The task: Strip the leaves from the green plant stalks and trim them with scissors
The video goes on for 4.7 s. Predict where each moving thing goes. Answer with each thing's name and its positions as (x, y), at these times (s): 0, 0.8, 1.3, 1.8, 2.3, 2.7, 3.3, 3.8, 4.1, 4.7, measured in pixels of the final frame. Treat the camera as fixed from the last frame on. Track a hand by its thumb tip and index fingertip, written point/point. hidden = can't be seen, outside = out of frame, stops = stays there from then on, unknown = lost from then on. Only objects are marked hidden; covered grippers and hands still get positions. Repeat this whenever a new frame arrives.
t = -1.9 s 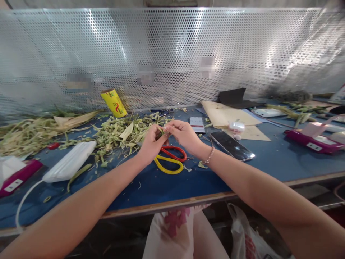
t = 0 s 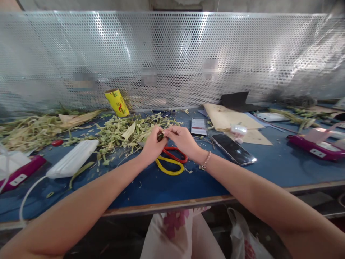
left hand: (168, 137)/(164, 136) (172, 135)/(164, 136) (171, 134)/(164, 136) (171, 135)/(166, 136) (172, 134)/(164, 136) (171, 136)/(164, 135) (172, 138)/(165, 133) (168, 130)/(168, 132) (167, 131)/(165, 134) (163, 131)/(161, 134)
right hand: (164, 131)/(164, 138) (168, 127)/(169, 132) (168, 129)/(168, 133) (166, 130)/(165, 132) (163, 131)/(171, 131) (165, 130)/(169, 131) (164, 130)/(174, 137) (165, 132)/(177, 138) (164, 133)/(177, 139) (163, 134)/(174, 140)

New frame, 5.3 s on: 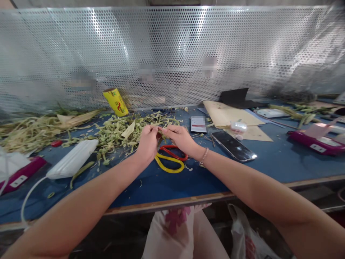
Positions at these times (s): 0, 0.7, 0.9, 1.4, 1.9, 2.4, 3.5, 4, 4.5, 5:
small green plant stalk: (161, 132) (165, 135) (162, 134) (162, 136) (165, 141) (162, 142) (163, 142) (163, 143) (165, 141) (167, 141)
right hand: (161, 129)/(173, 137) (164, 127)/(166, 134) (162, 130)/(171, 139) (159, 129)/(171, 138) (164, 127)/(172, 134) (166, 140)/(170, 142) (165, 135)/(171, 140) (165, 136)/(172, 142) (165, 132)/(173, 138) (165, 130)/(172, 134)

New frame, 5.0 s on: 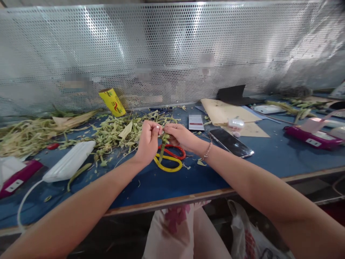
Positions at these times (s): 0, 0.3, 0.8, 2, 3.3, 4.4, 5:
small green plant stalk: (164, 140) (162, 139) (161, 137) (163, 134) (166, 131) (161, 139) (160, 140)
left hand: (161, 125)/(157, 131) (156, 123)/(156, 130) (153, 125)/(154, 130) (154, 122)/(155, 127) (167, 129)/(162, 127) (156, 126)/(154, 138) (155, 126)/(152, 137)

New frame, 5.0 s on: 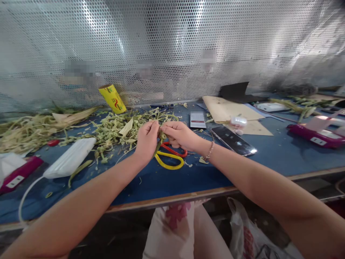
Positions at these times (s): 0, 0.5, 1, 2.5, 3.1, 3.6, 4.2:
small green plant stalk: (162, 137) (162, 139) (162, 135) (166, 132) (167, 133) (165, 139) (166, 138)
left hand: (157, 123)/(153, 134) (158, 123)/(154, 135) (159, 122)/(157, 133) (168, 127)/(160, 122) (165, 125)/(165, 127) (166, 130)/(163, 131) (164, 131)/(165, 130)
right hand: (160, 128)/(171, 133) (160, 129)/(170, 134) (161, 128)/(172, 133) (166, 124)/(172, 130) (167, 126)/(175, 129) (170, 132)/(171, 132) (170, 130)/(171, 130)

